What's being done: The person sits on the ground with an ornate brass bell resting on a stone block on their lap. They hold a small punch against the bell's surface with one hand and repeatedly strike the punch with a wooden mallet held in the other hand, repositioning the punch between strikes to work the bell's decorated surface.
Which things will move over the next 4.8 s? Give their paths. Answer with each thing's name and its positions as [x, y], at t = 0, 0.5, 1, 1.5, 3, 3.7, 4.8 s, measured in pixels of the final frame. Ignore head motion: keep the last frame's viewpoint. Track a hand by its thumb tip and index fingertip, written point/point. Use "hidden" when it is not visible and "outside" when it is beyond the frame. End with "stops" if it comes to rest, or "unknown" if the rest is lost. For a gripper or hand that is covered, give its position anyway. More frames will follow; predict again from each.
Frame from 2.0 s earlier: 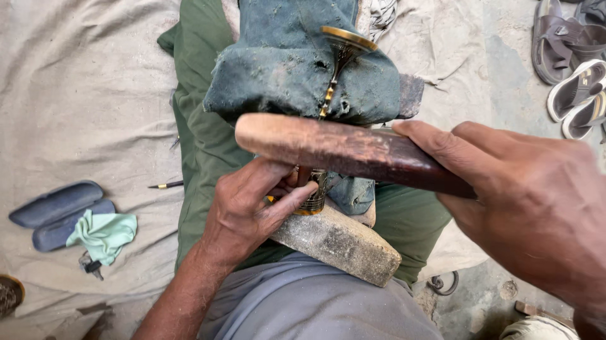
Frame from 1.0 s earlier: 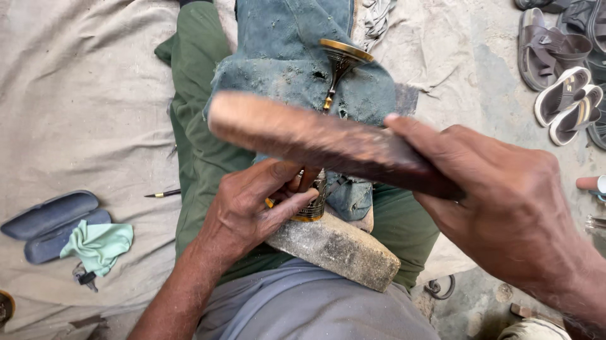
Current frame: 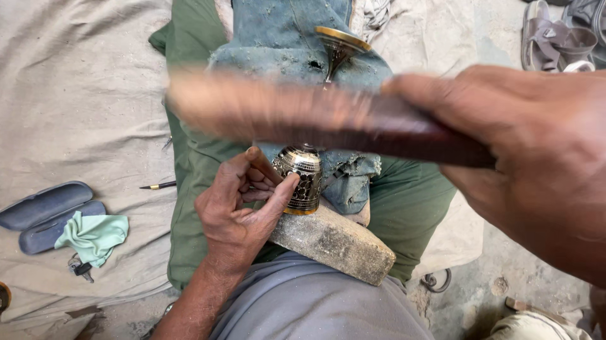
wooden mallet: [336, 120] [480, 78] [458, 94] [371, 89] [355, 91] [354, 66] [417, 174]
small wooden-handled punch: [266, 167] [266, 161] [270, 150] [273, 150] [276, 145] [272, 145] [337, 179]
left hand: [291, 180]/[261, 152] [286, 170]/[266, 133] [293, 161]/[270, 140] [297, 164]/[273, 139] [295, 162]/[274, 126] [294, 160]/[271, 140] [322, 202]/[347, 165]
right hand: [416, 144]/[394, 73] [452, 154]/[467, 88] [447, 178]/[461, 122] [457, 129]/[438, 61] [435, 146]/[413, 81] [437, 135]/[432, 74] [390, 231]/[405, 207]

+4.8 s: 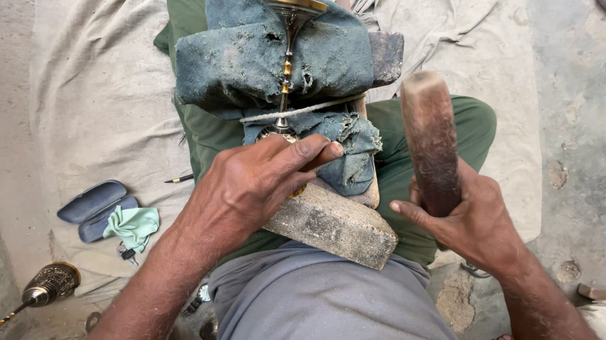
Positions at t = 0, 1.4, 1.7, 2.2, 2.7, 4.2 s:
wooden mallet: [433, 144] [386, 129] [347, 126] [334, 108] [351, 78] [345, 125]
small wooden-handled punch: [322, 157] [277, 154] [278, 157] [284, 149] [292, 150] [275, 159]
left hand: [310, 182]/[330, 140] [290, 166]/[269, 139] [292, 167]/[271, 136] [297, 170]/[278, 137] [297, 174]/[283, 139] [290, 164]/[268, 139]
right hand: [403, 210]/[421, 182] [458, 150]/[456, 114] [455, 140]/[437, 93] [438, 141]/[417, 96] [435, 138]/[418, 94] [441, 134]/[429, 82]

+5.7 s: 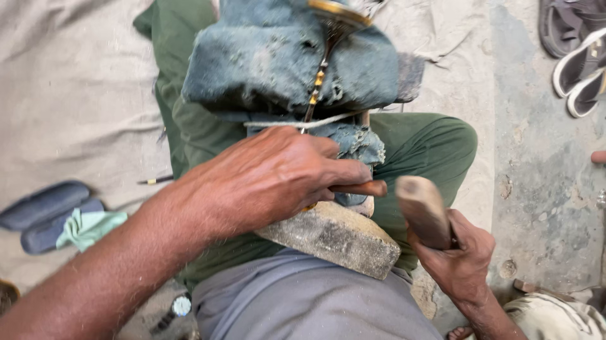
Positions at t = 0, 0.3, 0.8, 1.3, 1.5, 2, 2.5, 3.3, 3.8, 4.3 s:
wooden mallet: [425, 213] [481, 195] [453, 188] [489, 178] [461, 178] [485, 177] [500, 180] [470, 177] [493, 189] [453, 189]
small wooden-handled punch: [358, 188] [352, 172] [353, 170] [353, 167] [352, 166] [354, 166] [354, 170] [345, 166] [346, 179] [347, 172]
left hand: [342, 195]/[367, 179] [331, 199]/[371, 162] [332, 197]/[374, 161] [332, 192]/[369, 157] [332, 191]/[370, 154] [332, 191]/[366, 151] [336, 193]/[374, 158] [324, 191]/[356, 152] [325, 191]/[365, 171] [327, 189]/[357, 156]
right hand: [414, 227]/[429, 221] [427, 224]/[440, 218] [428, 220]/[443, 211] [431, 214]/[443, 210] [431, 214]/[445, 206] [433, 209]/[447, 203] [440, 212]/[457, 207] [442, 214]/[460, 204] [448, 216]/[465, 202] [455, 215]/[473, 204]

